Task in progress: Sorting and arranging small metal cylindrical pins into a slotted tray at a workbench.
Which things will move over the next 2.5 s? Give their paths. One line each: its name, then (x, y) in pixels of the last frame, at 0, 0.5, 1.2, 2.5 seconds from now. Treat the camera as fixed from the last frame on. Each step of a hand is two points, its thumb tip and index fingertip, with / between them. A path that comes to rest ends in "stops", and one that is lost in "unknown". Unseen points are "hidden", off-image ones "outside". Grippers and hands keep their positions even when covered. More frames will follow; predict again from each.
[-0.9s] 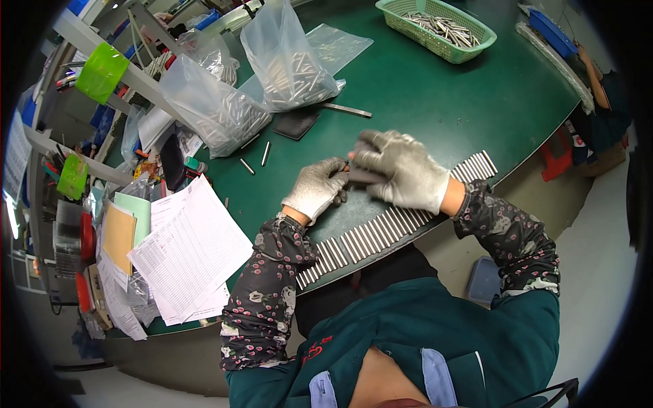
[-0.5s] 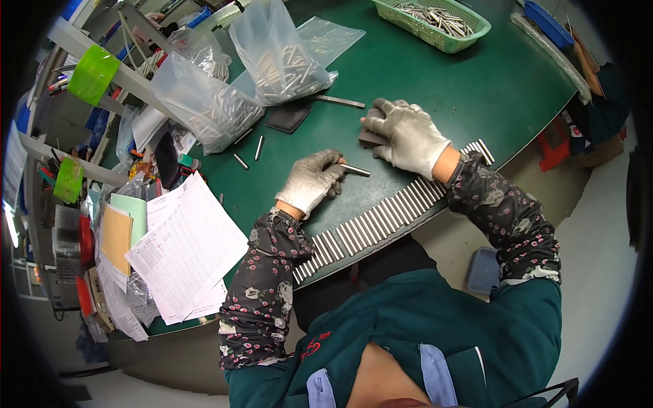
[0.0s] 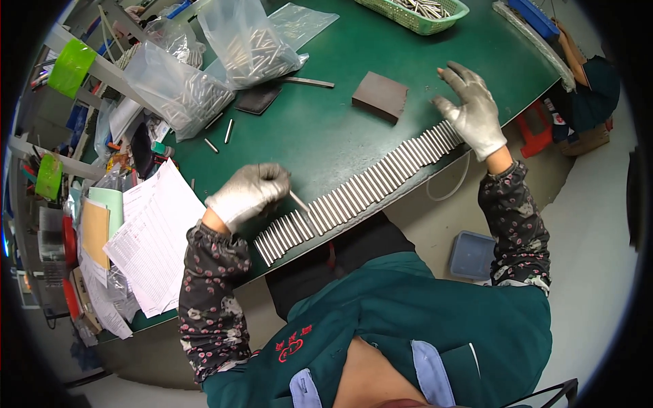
left hand: (289, 180)/(286, 192) (294, 202)/(278, 195) (240, 260)/(217, 238) (252, 251)/(224, 238)
right hand: (436, 103)/(440, 71) (451, 120)/(455, 97) (470, 112)/(447, 100) (430, 112)/(420, 103)

